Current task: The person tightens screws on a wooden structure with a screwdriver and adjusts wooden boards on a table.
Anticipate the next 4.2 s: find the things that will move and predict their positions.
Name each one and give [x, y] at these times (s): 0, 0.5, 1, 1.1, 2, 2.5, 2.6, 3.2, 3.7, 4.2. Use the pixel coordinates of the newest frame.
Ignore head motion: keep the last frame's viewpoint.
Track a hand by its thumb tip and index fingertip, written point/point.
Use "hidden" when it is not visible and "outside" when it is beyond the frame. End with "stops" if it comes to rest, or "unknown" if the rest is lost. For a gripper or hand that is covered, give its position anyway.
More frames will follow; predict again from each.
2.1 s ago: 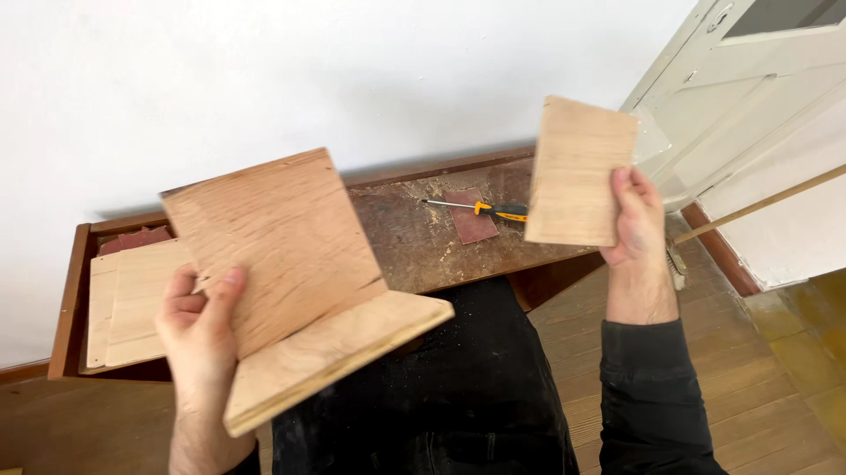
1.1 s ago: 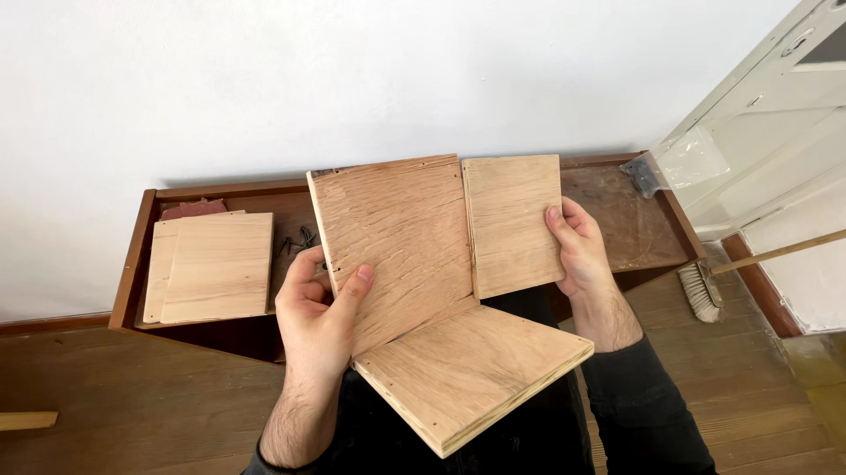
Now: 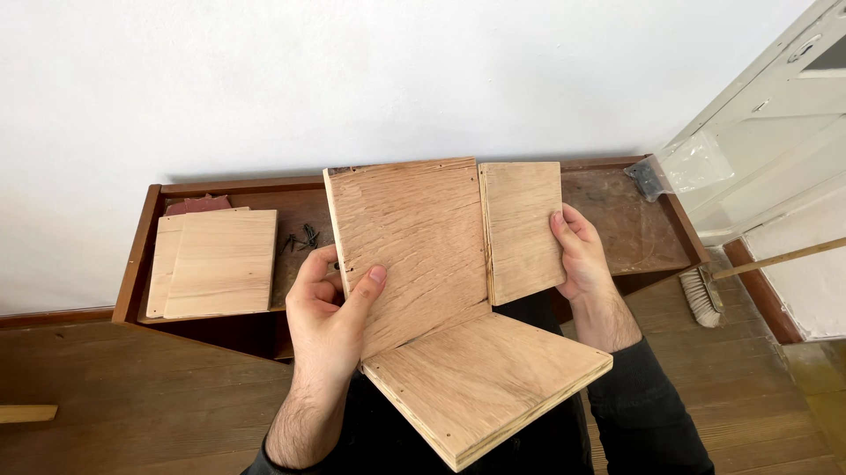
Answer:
L-shaped plywood assembly: [439, 301] [438, 301] [439, 299] [439, 300] [443, 300] [436, 296] [437, 294] [427, 274] [404, 266] [398, 253]
small plywood board: [522, 231] [521, 233] [522, 234] [522, 234] [525, 233] [527, 226] [524, 224] [489, 213] [457, 225] [457, 219]
left hand: [384, 271]/[363, 253] [384, 273]/[362, 255] [386, 270]/[365, 251] [387, 269]/[367, 251] [387, 275]/[366, 256] [391, 276]/[365, 256] [390, 274]/[366, 256] [387, 267]/[363, 253] [366, 259]/[352, 248] [362, 242]/[351, 234]
right hand: [555, 211]/[543, 200] [555, 211]/[545, 199] [556, 213]/[546, 202] [556, 214]/[546, 202] [558, 214]/[548, 201] [563, 213]/[567, 191] [554, 215]/[565, 192] [505, 203]/[525, 180] [449, 207]/[458, 148] [456, 199]/[450, 187]

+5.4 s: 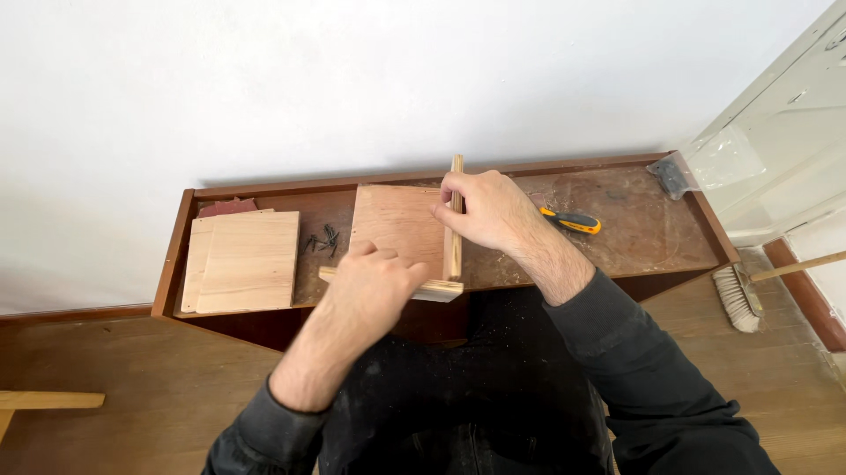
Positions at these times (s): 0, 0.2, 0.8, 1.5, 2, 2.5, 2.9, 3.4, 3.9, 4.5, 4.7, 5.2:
L-shaped plywood assembly: [399, 241] [389, 239] [357, 233] stops
small plywood board: [455, 218] [443, 225] [400, 245] [400, 245] [400, 245] [400, 244] [400, 244] [402, 245] [402, 245] [402, 245] [403, 247] [420, 241]
left hand: [406, 285]/[417, 284] [373, 287]/[380, 279] [323, 249]/[324, 256] [318, 251]/[322, 258] [319, 251]/[323, 258] [348, 303]/[339, 266] [349, 302]/[341, 265] [352, 304]/[342, 264] [358, 305]/[343, 265] [357, 303]/[345, 265] [353, 302]/[343, 260] [358, 304]/[350, 257]
right hand: [433, 211]/[447, 204] [421, 256]/[442, 209] [411, 245]/[407, 227] [408, 246]/[408, 230] [406, 245]/[408, 229] [408, 245]/[408, 229] [407, 247]/[406, 230] [411, 246]/[411, 231] [410, 247]/[408, 230] [410, 247]/[411, 229] [413, 247]/[412, 231] [428, 240]/[423, 228]

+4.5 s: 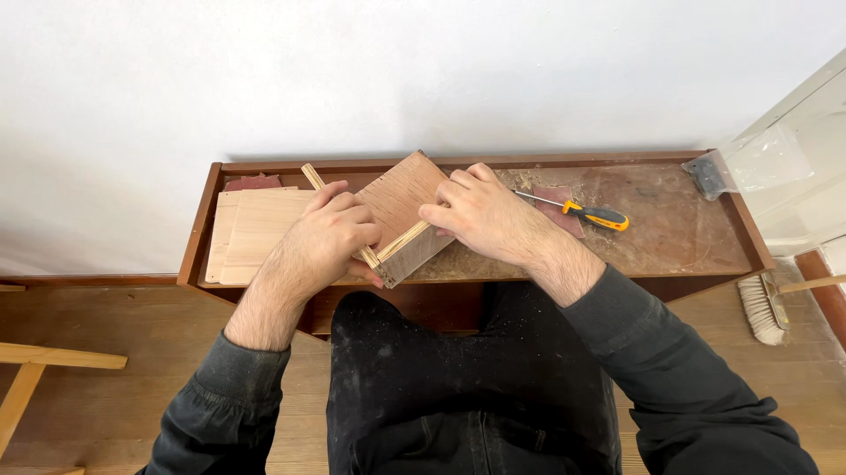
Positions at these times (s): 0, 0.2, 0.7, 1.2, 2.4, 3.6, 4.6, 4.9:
L-shaped plywood assembly: [382, 215] [381, 215] [386, 217] [392, 215] [392, 215] [433, 227] [456, 269] [476, 286]
small plywood board: [426, 231] [427, 234] [445, 228] [487, 227] [546, 265] [516, 264] [612, 206] [574, 222]
left hand: [378, 286]/[368, 247] [374, 285]/[366, 243] [379, 288]/[374, 240] [431, 271]/[419, 230] [313, 262]/[263, 151] [427, 227]/[401, 213] [409, 254]/[381, 220] [423, 266]/[393, 232]
right hand: [434, 233]/[436, 216] [437, 234]/[437, 218] [453, 227]/[450, 215] [515, 225]/[523, 209] [585, 265]/[566, 252] [559, 257]/[530, 242] [636, 207]/[642, 179] [593, 216]/[597, 187]

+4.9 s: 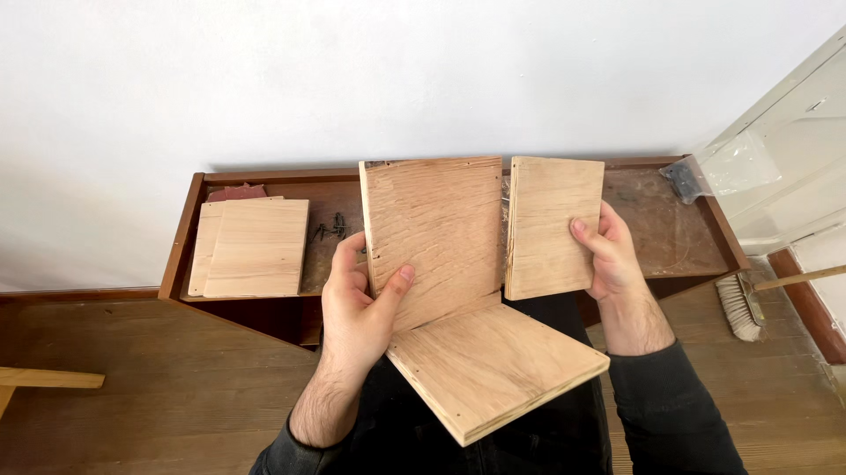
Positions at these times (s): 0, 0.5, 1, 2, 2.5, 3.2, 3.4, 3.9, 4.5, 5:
L-shaped plywood assembly: [457, 293] [465, 305] [467, 303] [470, 302] [479, 311] [474, 306] [474, 306] [468, 291] [441, 268] [427, 269]
small plywood board: [554, 227] [556, 235] [557, 237] [557, 229] [558, 231] [561, 232] [564, 232] [552, 228] [508, 210] [493, 207]
left hand: [406, 274]/[375, 241] [410, 281]/[378, 245] [411, 281]/[380, 245] [425, 290]/[387, 253] [440, 306]/[400, 270] [438, 301]/[401, 265] [438, 300]/[401, 264] [438, 295]/[403, 262] [416, 275]/[378, 247] [406, 275]/[368, 250]
right hand: [571, 221]/[575, 193] [572, 224]/[571, 194] [572, 226]/[572, 195] [579, 229]/[592, 192] [581, 228]/[583, 198] [581, 233]/[597, 196] [584, 235]/[601, 201] [569, 231]/[588, 199] [521, 213]/[551, 188] [505, 210]/[532, 186]

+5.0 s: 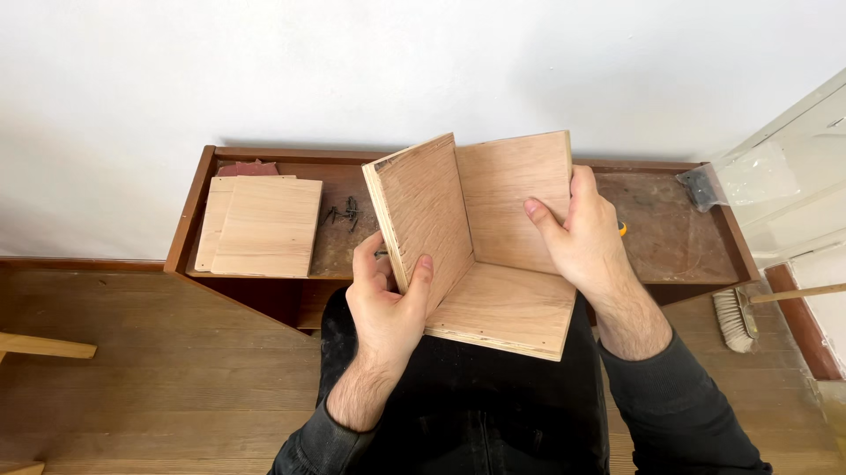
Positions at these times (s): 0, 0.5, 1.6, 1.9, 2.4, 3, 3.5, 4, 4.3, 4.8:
L-shaped plywood assembly: [452, 257] [452, 257] [478, 282] [477, 280] [489, 291] [475, 276] [447, 244] [451, 233] stops
small plywood board: [516, 201] [517, 201] [556, 205] [554, 203] [561, 206] [552, 202] [516, 199] [505, 196] stops
left hand: [426, 263]/[388, 235] [424, 262]/[388, 234] [438, 281]/[404, 249] [438, 282]/[404, 248] [447, 288]/[413, 251] [439, 277]/[403, 242] [412, 242]/[383, 218] [419, 233]/[399, 218] [425, 233]/[400, 219] [415, 241]/[391, 233]
right hand: [528, 204]/[558, 181] [529, 206]/[558, 180] [576, 197]/[592, 154] [575, 197]/[593, 151] [580, 197]/[593, 154] [567, 199]/[586, 161] [530, 206]/[546, 162] [507, 197]/[519, 147] [510, 194]/[523, 150] [509, 190]/[521, 160]

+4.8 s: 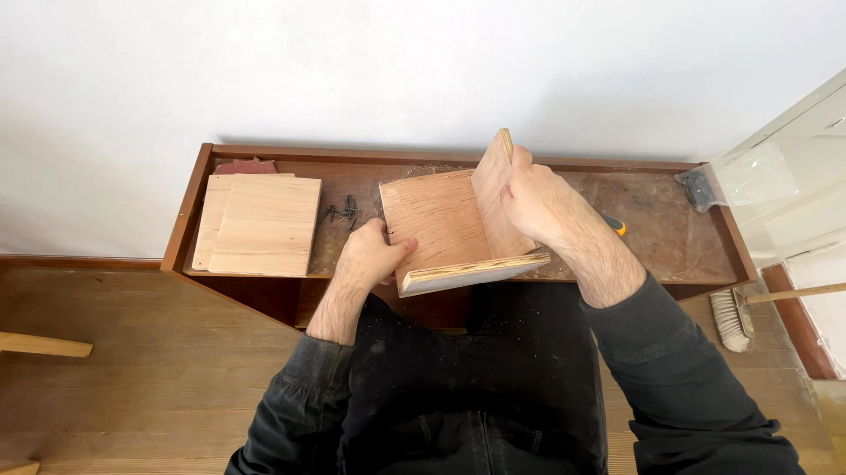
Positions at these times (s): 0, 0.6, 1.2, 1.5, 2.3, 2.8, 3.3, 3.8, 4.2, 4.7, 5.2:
small plywood board: [266, 226] [266, 226] [266, 226] [266, 228] [268, 221] [321, 202] [335, 202] [277, 200] [304, 204] [338, 220] [346, 220]
left hand: [415, 242]/[390, 234] [363, 223]/[344, 225] [255, 260]/[194, 244] [276, 264]/[205, 245] [244, 239]/[212, 243] [294, 238]/[279, 244] [303, 252]/[308, 241] [260, 253]/[244, 257] [284, 242]/[256, 250] [311, 242]/[297, 249] [326, 249]/[301, 255]

